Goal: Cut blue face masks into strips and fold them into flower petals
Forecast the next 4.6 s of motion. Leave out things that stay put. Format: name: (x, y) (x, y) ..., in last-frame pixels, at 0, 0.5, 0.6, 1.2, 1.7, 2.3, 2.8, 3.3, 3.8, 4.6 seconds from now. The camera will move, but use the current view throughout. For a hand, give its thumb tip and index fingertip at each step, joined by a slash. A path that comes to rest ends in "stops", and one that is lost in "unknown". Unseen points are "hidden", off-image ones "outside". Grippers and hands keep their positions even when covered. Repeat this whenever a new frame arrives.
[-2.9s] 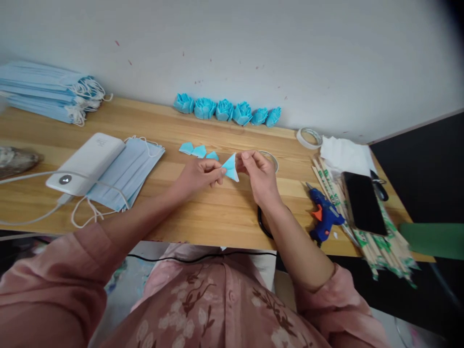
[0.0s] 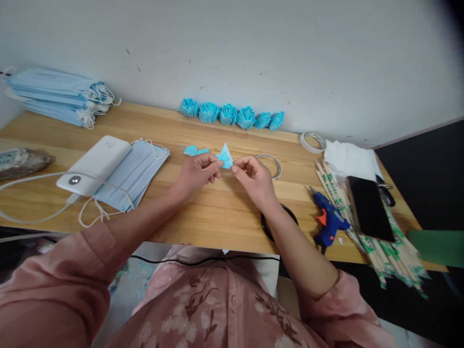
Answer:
folded blue mask piece: (225, 158) (226, 159) (226, 159) (233, 164) stops
left hand: (225, 163)/(218, 172) (226, 163)/(219, 173) (225, 163)/(218, 174) (220, 155)/(223, 168) (229, 170)/(225, 171) (228, 165)/(221, 178) (227, 167)/(224, 170) (226, 168)/(222, 174) (224, 167)/(220, 176) (233, 168)/(223, 180)

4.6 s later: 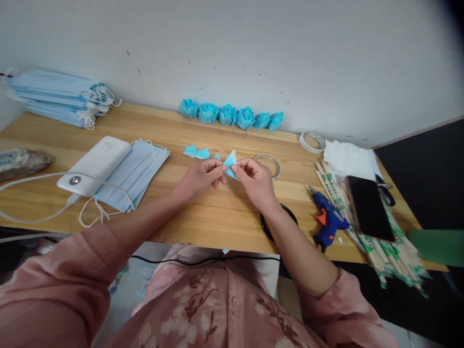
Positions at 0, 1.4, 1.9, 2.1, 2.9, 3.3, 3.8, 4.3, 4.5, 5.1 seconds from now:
folded blue mask piece: (231, 163) (231, 166) (229, 166) (231, 169) (235, 175) (236, 175) (237, 176) (237, 176) (236, 173) (232, 171)
left hand: (233, 168)/(223, 180) (230, 170)/(223, 180) (229, 167)/(219, 178) (230, 169)/(221, 180) (234, 179)/(224, 188) (231, 179)/(224, 188) (232, 180)/(225, 189) (233, 181)/(227, 187) (237, 179)/(230, 179) (231, 174)/(224, 178)
right hand: (232, 167)/(234, 173) (230, 168)/(233, 172) (292, 151)/(283, 155) (278, 182)/(275, 182) (239, 187)/(237, 187) (236, 185)/(239, 187) (236, 184)/(237, 172) (234, 182)/(244, 187) (233, 178)/(242, 186) (231, 175)/(236, 178)

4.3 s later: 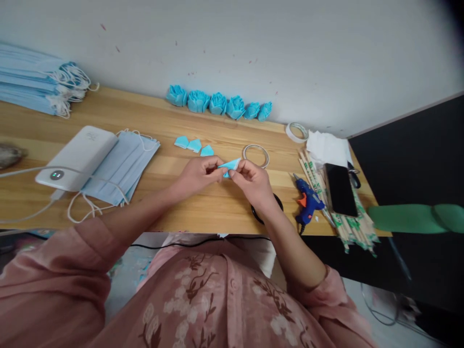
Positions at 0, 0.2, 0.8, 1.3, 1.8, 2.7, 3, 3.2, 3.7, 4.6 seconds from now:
left hand: (226, 171)/(220, 177) (230, 168)/(223, 169) (224, 164)/(217, 169) (224, 166)/(218, 171) (224, 165)/(218, 170) (229, 170)/(219, 173) (227, 171)/(220, 174) (227, 168)/(220, 172) (226, 168)/(219, 171) (220, 171)/(213, 171)
right hand: (227, 172)/(236, 177) (226, 168)/(235, 175) (224, 165)/(229, 168) (231, 163)/(231, 166) (233, 167)/(223, 166) (226, 169)/(228, 168) (224, 170)/(225, 162) (224, 170)/(224, 161) (230, 166)/(231, 154) (228, 169)/(227, 170)

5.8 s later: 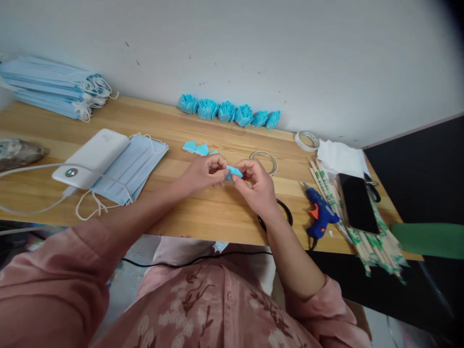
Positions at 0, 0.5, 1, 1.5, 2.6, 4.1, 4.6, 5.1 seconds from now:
right hand: (233, 176)/(234, 170) (237, 172)/(233, 165) (236, 172)/(234, 168) (235, 173)/(236, 170) (235, 172)/(235, 162) stops

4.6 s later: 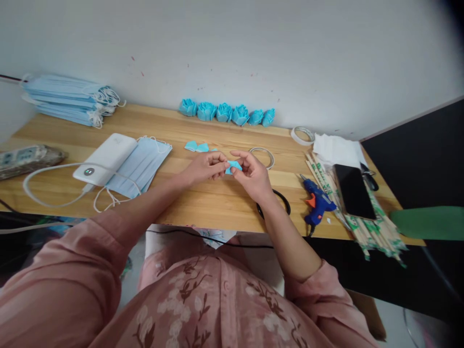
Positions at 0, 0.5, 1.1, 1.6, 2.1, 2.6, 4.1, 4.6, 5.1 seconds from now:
right hand: (229, 169)/(230, 155) (231, 167)/(230, 158) (232, 167)/(234, 158) (232, 167)/(233, 165) (233, 168)/(232, 166) (232, 167)/(231, 164) (227, 172)/(229, 154) (230, 169)/(232, 153) (234, 165)/(235, 159)

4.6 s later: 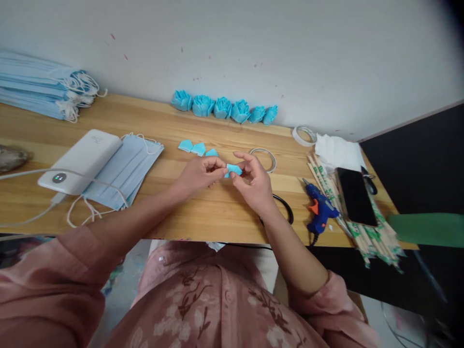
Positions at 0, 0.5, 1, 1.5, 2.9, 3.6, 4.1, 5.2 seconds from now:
right hand: (230, 174)/(233, 156) (235, 170)/(235, 163) (234, 171)/(234, 165) (236, 171)/(239, 166) (234, 174)/(232, 176) (234, 168)/(236, 164) (261, 153)/(258, 148) (261, 183)/(256, 185)

